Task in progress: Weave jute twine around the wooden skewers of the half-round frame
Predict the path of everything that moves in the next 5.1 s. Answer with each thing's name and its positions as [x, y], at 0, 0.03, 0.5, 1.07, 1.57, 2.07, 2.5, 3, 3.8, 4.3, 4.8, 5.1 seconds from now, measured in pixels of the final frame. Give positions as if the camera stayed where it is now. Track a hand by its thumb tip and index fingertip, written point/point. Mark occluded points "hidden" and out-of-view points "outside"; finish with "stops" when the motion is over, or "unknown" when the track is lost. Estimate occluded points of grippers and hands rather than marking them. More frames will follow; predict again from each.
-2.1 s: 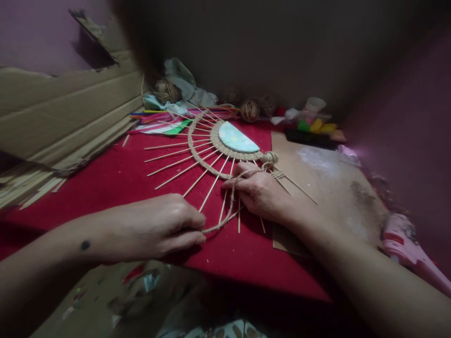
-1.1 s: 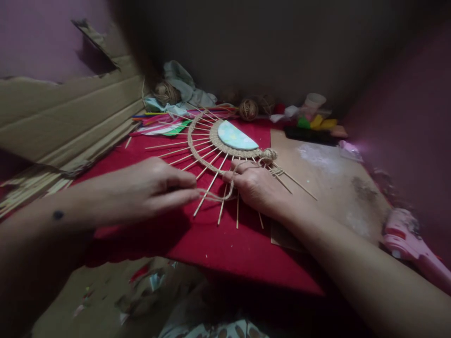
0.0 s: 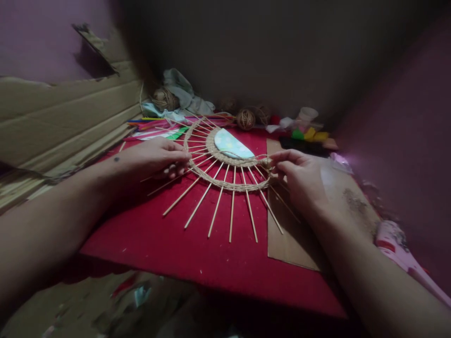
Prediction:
jute twine strand: [211, 165] [211, 165] [210, 165] [226, 147] [254, 144] [186, 117] [196, 110] [168, 129] [119, 162] [127, 149] [124, 148] [122, 147]
small jute twine ball: [267, 163] [268, 163] [269, 158] [272, 153] [275, 150] [291, 145] [276, 136] [256, 124] [256, 124] [256, 124] hidden hidden
left hand: [195, 159]/[187, 169] [195, 158]/[187, 169] [195, 160]/[185, 168] [214, 140]/[220, 129] [248, 146]/[242, 154] [188, 103]/[178, 117] [191, 103]/[191, 104] unknown
right hand: [278, 166]/[270, 158] [275, 168]/[266, 158] [265, 163]/[261, 152] [273, 154]/[272, 143] [280, 150]/[279, 146] [296, 141]/[304, 134] [246, 139]/[248, 133] [226, 181]/[220, 181] [230, 179]/[225, 179] [223, 188]/[217, 185] [211, 184]/[202, 188] [214, 185]/[199, 190]

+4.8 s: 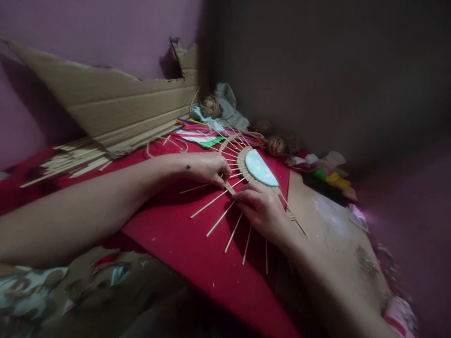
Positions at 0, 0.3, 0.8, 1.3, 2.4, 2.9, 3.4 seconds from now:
jute twine strand: [176, 146] [175, 145] [220, 184] [208, 203] [214, 158] [216, 160] [216, 156]
left hand: [224, 187]/[221, 189] [220, 189]/[219, 191] [212, 188]/[213, 192] [204, 212]/[200, 210] [209, 148]/[205, 152] [213, 154]/[208, 157] [216, 152]/[209, 156]
right hand: [239, 201]/[230, 203] [240, 202]/[226, 202] [230, 194]/[222, 193] [232, 191]/[227, 190] [239, 201]/[232, 194] [242, 187]/[235, 172] [220, 208]/[221, 179]

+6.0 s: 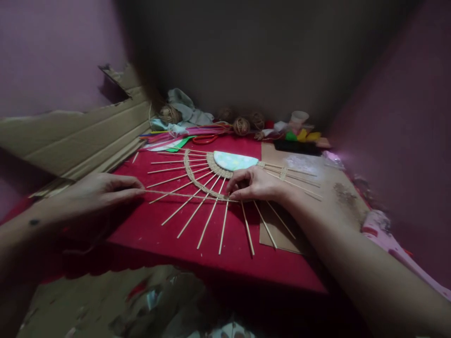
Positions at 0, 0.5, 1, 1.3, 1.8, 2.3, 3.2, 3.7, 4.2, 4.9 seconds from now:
jute twine strand: hidden [201, 188] [201, 191] [199, 191] [198, 201] [205, 225] [206, 239] [186, 216] [186, 197] [186, 176]
right hand: [229, 199]/[227, 195] [229, 201]/[227, 199] [230, 195]/[226, 197] [230, 195]/[226, 197] [219, 202]/[214, 205] [218, 201]/[213, 205] [218, 205]/[215, 206] [224, 209]/[218, 207] [227, 206]/[208, 196] [228, 206]/[208, 195]

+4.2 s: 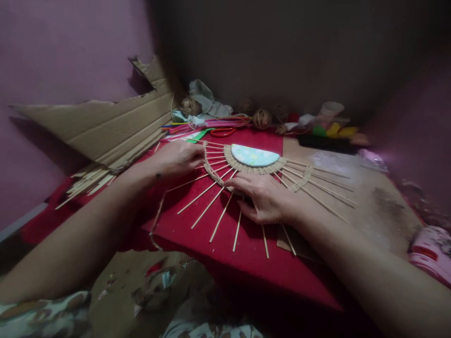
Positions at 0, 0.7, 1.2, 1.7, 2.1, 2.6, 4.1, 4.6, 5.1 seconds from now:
half-round skewer frame: [248, 169] [245, 170] [244, 170] [245, 170] [246, 170] [246, 171] [243, 168] [235, 169] [237, 169]
jute twine strand: [202, 188] [203, 167] [200, 175] [199, 174] [193, 187] [186, 209] [194, 154] [186, 152] [179, 153]
right hand: [243, 202]/[224, 189] [244, 201]/[223, 188] [240, 198]/[226, 190] [218, 182]/[212, 182] [216, 184]/[214, 187] [213, 183]/[212, 188] [219, 189]/[205, 180] [218, 186]/[203, 175] [197, 168]/[197, 170]

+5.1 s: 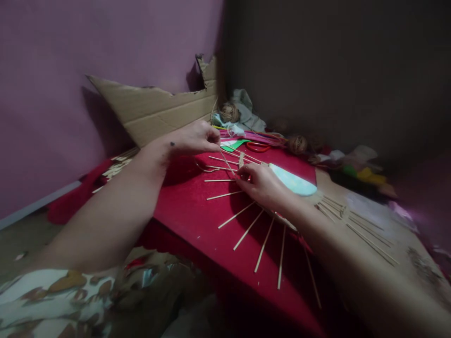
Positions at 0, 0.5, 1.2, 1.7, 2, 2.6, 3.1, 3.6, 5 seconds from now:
jute twine strand: [225, 160] [215, 180] [213, 186] [226, 159] [238, 151] [236, 156] [225, 154] [210, 159] [238, 147]
left hand: [221, 150]/[214, 153] [211, 178]/[203, 180] [204, 181]/[199, 181] [220, 148]/[216, 151] [238, 143]/[235, 143] [236, 149]/[229, 149] [220, 148]/[215, 149] [203, 158]/[197, 154] [238, 141]/[237, 140]
right hand: [240, 180]/[237, 181] [240, 182]/[236, 184] [239, 180]/[235, 181] [242, 183]/[233, 173] [246, 185]/[236, 165] [244, 171]/[234, 155] [239, 165]/[230, 158] [237, 164]/[227, 159] [246, 159]/[240, 152]

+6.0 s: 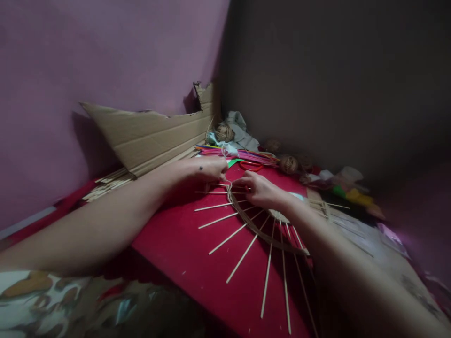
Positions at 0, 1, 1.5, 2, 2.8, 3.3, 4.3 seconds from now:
jute twine strand: [225, 182] [219, 178] [210, 187] [210, 182] [223, 176] [208, 184] [213, 186]
left hand: [226, 181]/[219, 185] [215, 174]/[210, 175] [198, 183]/[189, 179] [198, 183]/[195, 182] [220, 171]/[218, 173] [224, 188]/[213, 187] [238, 187]/[229, 185]
right hand: [250, 193]/[232, 189] [230, 191]/[228, 191] [230, 191]/[229, 191] [231, 189]/[230, 189] [234, 191]/[228, 189] [223, 194]/[221, 194] [223, 188]/[218, 190]

